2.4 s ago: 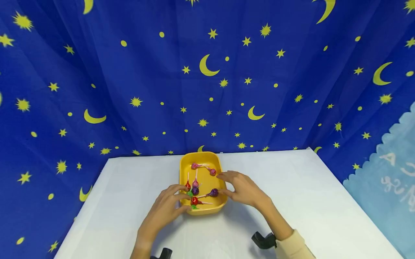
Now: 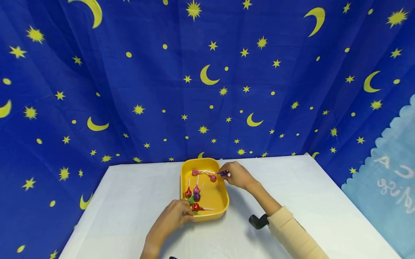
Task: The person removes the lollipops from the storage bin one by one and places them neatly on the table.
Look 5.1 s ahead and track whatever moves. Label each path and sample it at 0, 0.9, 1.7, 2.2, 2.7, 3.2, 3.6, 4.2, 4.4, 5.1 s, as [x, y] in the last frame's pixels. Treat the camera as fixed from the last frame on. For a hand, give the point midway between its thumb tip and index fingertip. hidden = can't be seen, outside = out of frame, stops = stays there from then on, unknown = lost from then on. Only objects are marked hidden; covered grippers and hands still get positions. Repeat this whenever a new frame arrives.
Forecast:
purple lollipop: [224, 173] [243, 173] stops
right hand: [219, 176] [237, 175] [238, 177] [232, 172] [217, 169] [208, 177] [210, 181] [209, 183] [208, 184] [207, 181]

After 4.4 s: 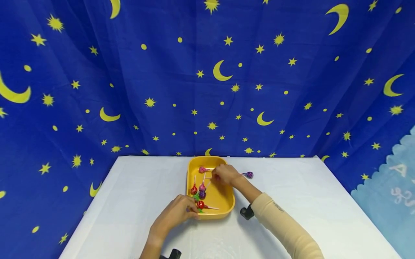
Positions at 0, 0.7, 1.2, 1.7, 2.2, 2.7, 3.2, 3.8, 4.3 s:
pink lollipop: hidden [216, 174] [219, 172] [224, 171] [231, 169] [238, 173] [245, 177] [249, 184] [250, 185]
right hand: [215, 181] [214, 177] [216, 174] [220, 171] [228, 170] [234, 174] [242, 178] [247, 185] [247, 186]

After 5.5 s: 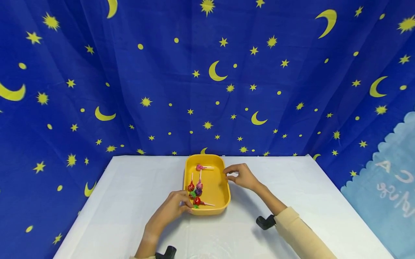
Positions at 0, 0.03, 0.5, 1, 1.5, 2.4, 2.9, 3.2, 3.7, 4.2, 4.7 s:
purple lollipop: [198, 192] [198, 192] [198, 192] [198, 192] [197, 193] [200, 194] [202, 193] [203, 193] [207, 187] [222, 180] [227, 177]
right hand: [223, 176] [222, 177] [209, 186] [198, 193] [195, 195] [197, 197] [198, 198] [198, 196] [202, 190] [217, 182] [223, 179]

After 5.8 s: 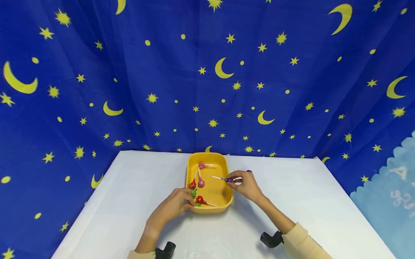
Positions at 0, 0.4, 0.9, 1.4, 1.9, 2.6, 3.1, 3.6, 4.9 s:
purple lollipop: [229, 181] [237, 181] [246, 185] [250, 191] stops
right hand: [225, 182] [233, 182] [244, 186] [245, 191] [246, 192] [247, 190] [227, 182] [206, 195] [198, 208]

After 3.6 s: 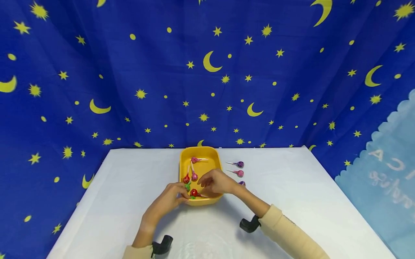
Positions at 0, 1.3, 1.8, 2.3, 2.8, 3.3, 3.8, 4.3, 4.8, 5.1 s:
green lollipop: [193, 197] hidden [195, 194] [199, 187] [203, 183] [209, 180] [219, 179] [231, 180] [244, 187] [244, 191]
right hand: [199, 188] [193, 201] [193, 196] [195, 190] [201, 185] [205, 183] [214, 180] [228, 181] [240, 188] [241, 192]

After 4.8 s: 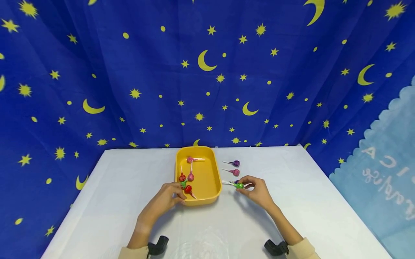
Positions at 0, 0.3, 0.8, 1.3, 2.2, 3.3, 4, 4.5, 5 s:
green lollipop: [239, 186] [240, 190] [240, 194] [239, 195] [237, 198] [237, 198] hidden hidden hidden
right hand: [236, 187] [237, 191] [237, 197] [236, 197] [237, 191] [196, 185] [187, 191] [192, 189] [193, 190]

